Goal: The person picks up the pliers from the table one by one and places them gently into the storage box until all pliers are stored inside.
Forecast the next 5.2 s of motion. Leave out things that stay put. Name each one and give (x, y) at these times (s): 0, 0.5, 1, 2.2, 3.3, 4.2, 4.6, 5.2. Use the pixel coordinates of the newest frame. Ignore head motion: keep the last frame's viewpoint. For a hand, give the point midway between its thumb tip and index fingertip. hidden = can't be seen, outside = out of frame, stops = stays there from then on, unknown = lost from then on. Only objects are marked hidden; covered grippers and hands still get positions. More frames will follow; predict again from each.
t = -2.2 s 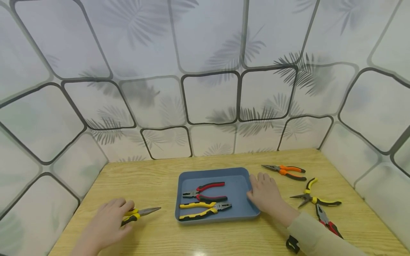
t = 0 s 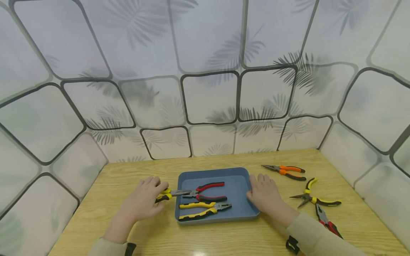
yellow and black long-nose pliers: (167, 194) (172, 191) (181, 192) (197, 188) (204, 185) (206, 189) stops
left hand: (165, 196) (170, 193) (178, 193) (194, 190) (202, 187) (204, 183) (202, 182) (198, 180)

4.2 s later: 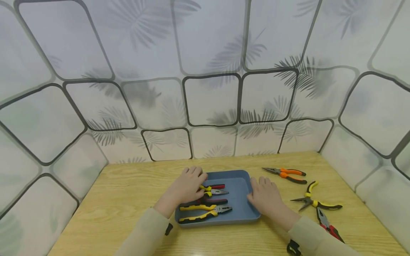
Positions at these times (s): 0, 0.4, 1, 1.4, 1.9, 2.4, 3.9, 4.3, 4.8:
left hand: (205, 185) (203, 184) (198, 181) (194, 182) (188, 182) (179, 183) (178, 191) (179, 191) (180, 196)

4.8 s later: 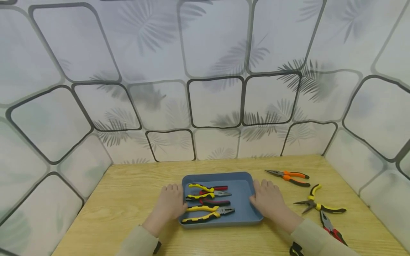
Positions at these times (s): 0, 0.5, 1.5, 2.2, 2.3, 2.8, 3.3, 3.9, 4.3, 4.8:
right hand: (255, 193) (255, 193) (254, 192) (256, 190) (257, 190) (263, 187) (266, 184) (269, 178) (271, 177) (273, 178)

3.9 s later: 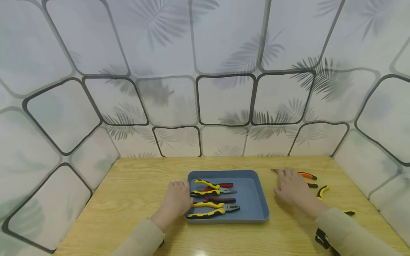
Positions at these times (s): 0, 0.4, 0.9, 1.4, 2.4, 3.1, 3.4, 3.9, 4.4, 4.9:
right hand: (276, 181) (279, 179) (280, 180) (285, 177) (293, 173) stops

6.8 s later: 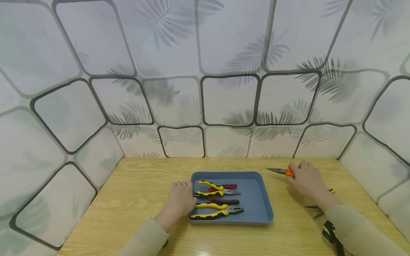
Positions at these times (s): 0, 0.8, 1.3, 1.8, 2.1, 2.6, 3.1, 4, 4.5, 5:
orange and black long-nose pliers: (290, 172) (282, 172) (275, 173) (269, 175) (265, 176) (260, 178) (256, 181) (248, 185) (246, 186) (243, 186)
right hand: (286, 172) (279, 173) (272, 174) (267, 175) (263, 176) (259, 178) (255, 180) (247, 185) (245, 186) (242, 186)

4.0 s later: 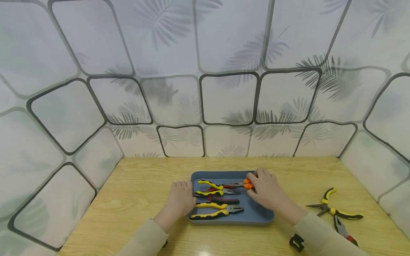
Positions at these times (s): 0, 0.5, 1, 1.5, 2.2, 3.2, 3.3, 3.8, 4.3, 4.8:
orange and black long-nose pliers: (248, 184) (246, 185) (243, 186) (240, 186) stops
right hand: (247, 185) (245, 185) (242, 185) (239, 186) (238, 182) (241, 183) (242, 184) (247, 183) (253, 183) (260, 182)

